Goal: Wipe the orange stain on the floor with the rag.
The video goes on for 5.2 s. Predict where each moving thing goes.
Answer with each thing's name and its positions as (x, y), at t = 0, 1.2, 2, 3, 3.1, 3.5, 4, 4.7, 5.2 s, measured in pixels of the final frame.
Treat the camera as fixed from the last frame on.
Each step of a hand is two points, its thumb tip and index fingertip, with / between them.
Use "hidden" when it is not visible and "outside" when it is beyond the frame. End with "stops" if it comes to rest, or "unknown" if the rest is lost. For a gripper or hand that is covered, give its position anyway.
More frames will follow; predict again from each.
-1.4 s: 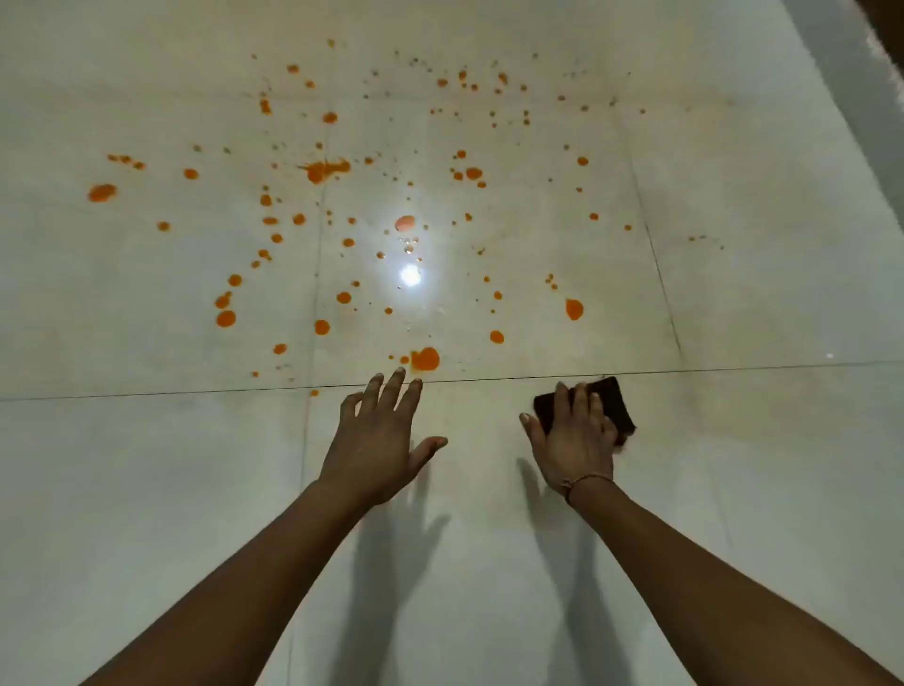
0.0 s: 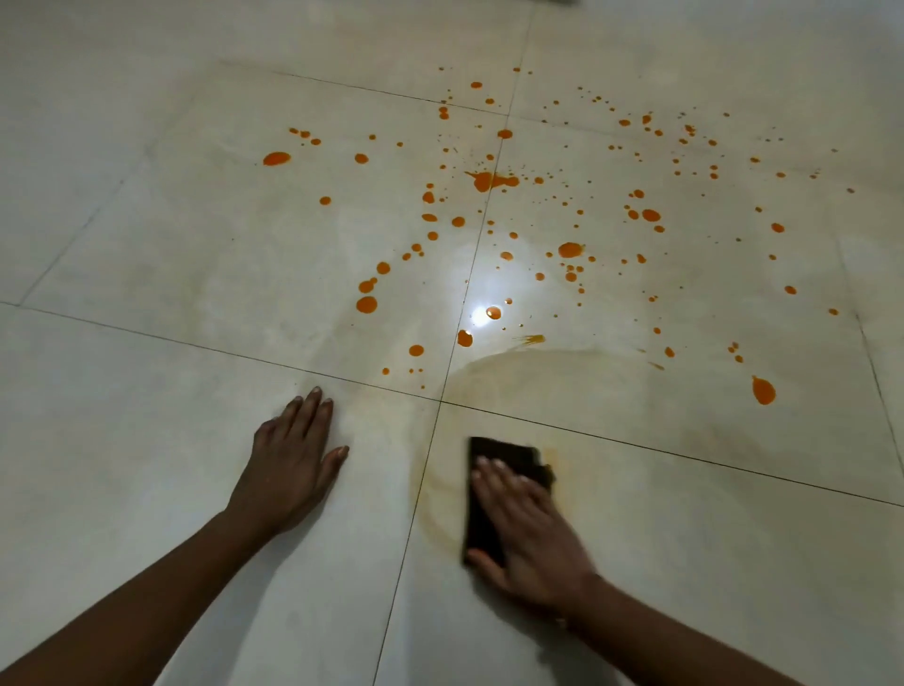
dark brown rag: (506, 498) (471, 511) (477, 424) (518, 344) (471, 384) (432, 349) (434, 423) (487, 354) (635, 411)
left hand: (346, 439)/(325, 410) (342, 448)/(324, 405) (342, 447)/(324, 406) (402, 501)/(333, 397) (397, 499)/(331, 395) (364, 453)/(304, 360) (361, 462)/(308, 363) (362, 463)/(327, 363) (554, 430)/(549, 333)
right hand: (468, 551)/(480, 473) (440, 572)/(445, 491) (444, 462)/(456, 398) (480, 375)/(498, 324) (444, 420)/(450, 361) (404, 387)/(415, 331) (423, 468)/(407, 406) (474, 385)/(464, 332) (599, 444)/(613, 387)

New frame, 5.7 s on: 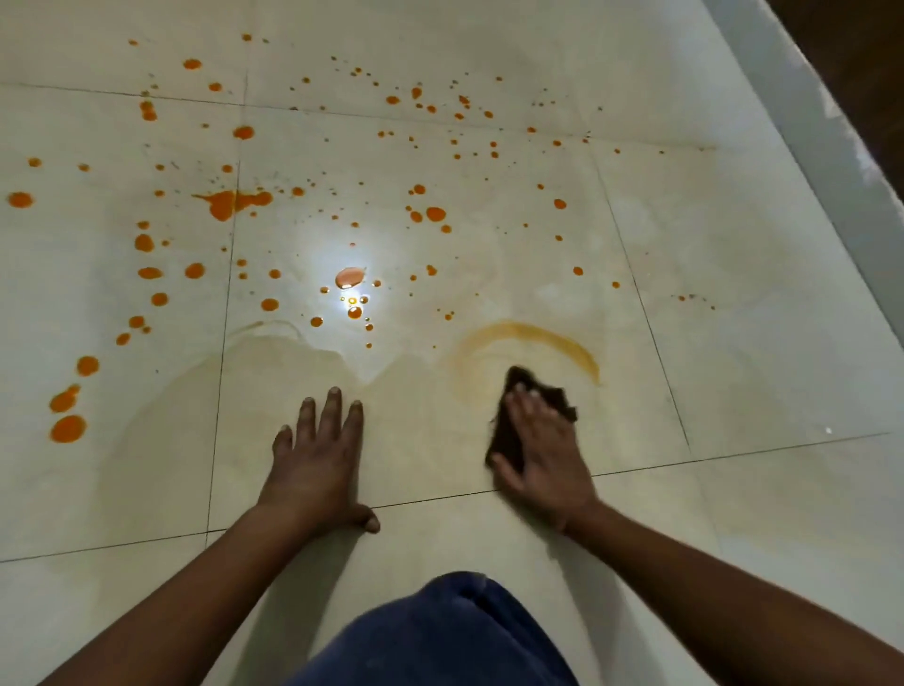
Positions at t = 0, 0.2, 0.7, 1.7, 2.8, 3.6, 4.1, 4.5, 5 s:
dark brown rag: (530, 420) (458, 359) (470, 427) (244, 411) (31, 459) (51, 484) (94, 309) (62, 245) outside
left hand: (383, 519)/(353, 395) (384, 520)/(351, 396) (385, 517)/(353, 393) (161, 563)/(134, 453) outside outside outside outside outside
right hand: (494, 451)/(517, 390) (427, 390)/(449, 337) (441, 470)/(444, 402) (218, 463)/(215, 392) outside (20, 570)/(16, 479) (37, 347)/(77, 278) (19, 283)/(31, 221) outside

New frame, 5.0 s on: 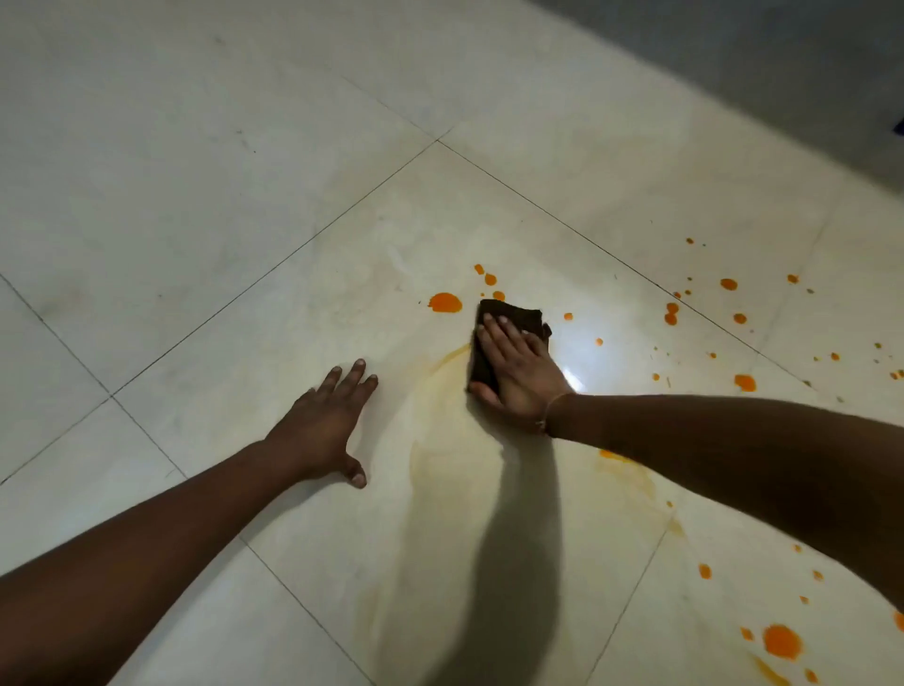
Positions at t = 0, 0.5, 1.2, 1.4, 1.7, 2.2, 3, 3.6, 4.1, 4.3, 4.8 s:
dark brown rag: (508, 347) (475, 409) (551, 284) (515, 353) (464, 340) (519, 349) (519, 340) (532, 429) (718, 463) (647, 520) (674, 484)
left hand: (364, 480)/(371, 370) (361, 475)/(368, 370) (415, 259)/(428, 234) (413, 262)/(426, 235) (410, 257)/(425, 238) (408, 257)/(425, 234) (410, 258)/(424, 238) (511, 303)/(523, 268) (602, 329)/(611, 299) (606, 329)/(614, 300) (616, 386)/(631, 355)
right hand: (473, 379)/(483, 323) (443, 453)/(445, 386) (515, 297)/(538, 256) (488, 386)/(502, 333) (417, 371)/(445, 322) (470, 358)/(508, 322) (468, 353)/(507, 314) (490, 453)/(523, 393) (653, 439)/(717, 433) (576, 504)/(641, 482) (616, 469)/(674, 445)

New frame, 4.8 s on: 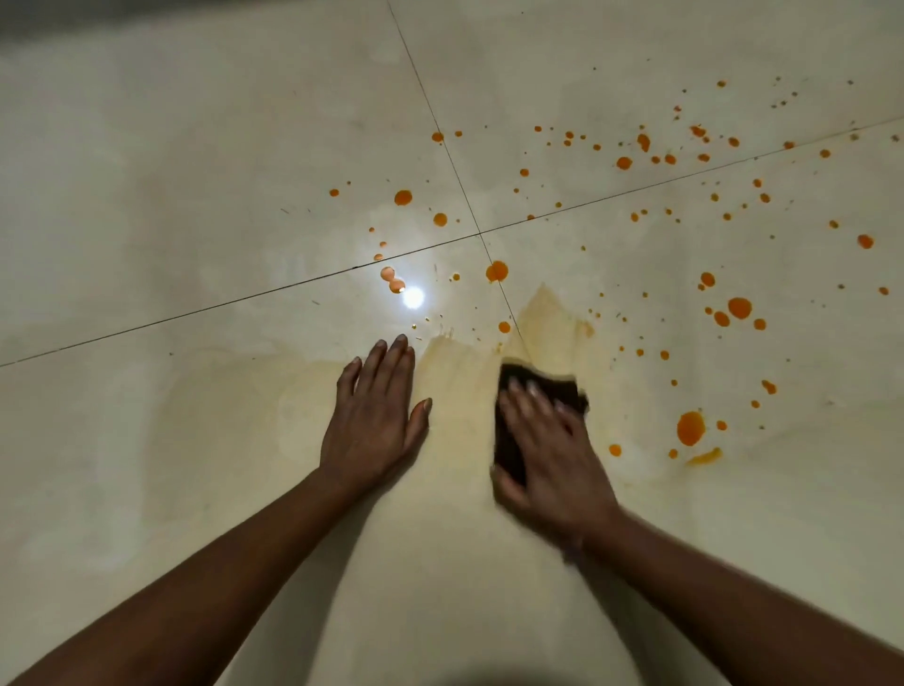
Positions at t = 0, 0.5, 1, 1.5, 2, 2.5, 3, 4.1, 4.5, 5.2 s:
dark brown rag: (538, 421) (518, 320) (505, 431) (501, 403) (435, 279) (359, 327) (375, 282) (456, 219) (477, 269) (684, 372)
left hand: (422, 401)/(405, 353) (420, 398)/(405, 354) (397, 386)/(392, 343) (295, 377)/(283, 338) (291, 377)/(282, 339) (289, 377)/(282, 338) (288, 379)/(279, 338) (290, 378)/(282, 340) (290, 378)/(283, 339) (520, 376)/(513, 327)
right hand: (494, 462)/(507, 388) (470, 358)/(496, 298) (473, 491)/(470, 417) (472, 452)/(470, 377) (387, 313)/(410, 255) (334, 371)/(328, 312) (358, 321)/(346, 263) (414, 240)/(438, 198) (429, 292)/(456, 245) (628, 386)/(670, 345)

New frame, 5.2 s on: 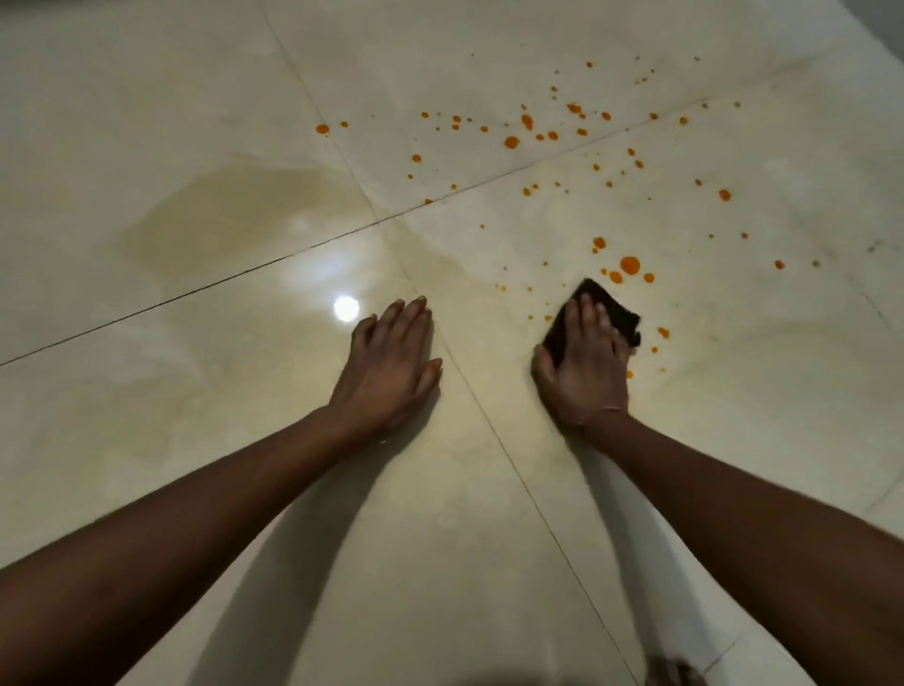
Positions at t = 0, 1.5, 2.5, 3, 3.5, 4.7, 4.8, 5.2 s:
dark brown rag: (589, 331) (557, 331) (473, 216) (470, 288) (323, 145) (520, 215) (509, 262) (662, 303)
left hand: (435, 358)/(423, 311) (462, 425)/(446, 306) (460, 419)/(391, 302) (433, 336)/(357, 273) (319, 256)/(296, 219) (318, 257)/(295, 221) (318, 258)/(292, 223) (514, 298)/(498, 256)
right hand: (542, 353)/(574, 307) (555, 385)/(531, 325) (443, 253)/(443, 197) (458, 333)/(435, 277) (300, 182)/(289, 133) (477, 238)/(498, 194) (474, 296)/(481, 245) (618, 316)/(640, 282)

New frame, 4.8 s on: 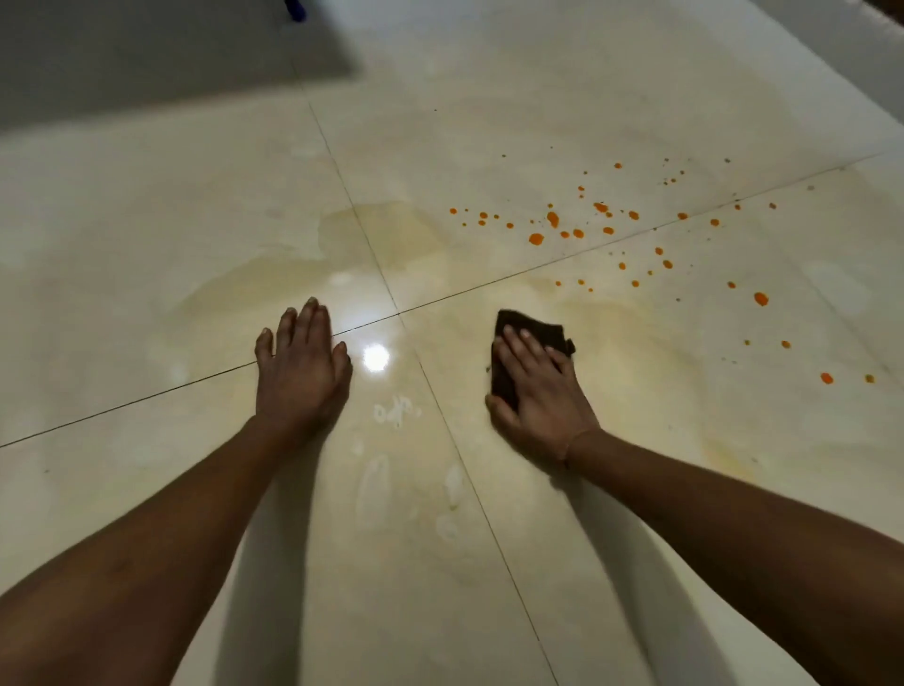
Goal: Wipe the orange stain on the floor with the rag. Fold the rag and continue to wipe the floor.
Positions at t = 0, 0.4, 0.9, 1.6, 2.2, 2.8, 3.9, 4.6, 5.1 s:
dark brown rag: (530, 362) (695, 417) outside hidden hidden hidden hidden outside outside
left hand: (338, 348)/(318, 312) (532, 403)/(518, 356) outside unknown
right hand: (491, 396)/(502, 342) (645, 427)/(671, 390) outside unknown

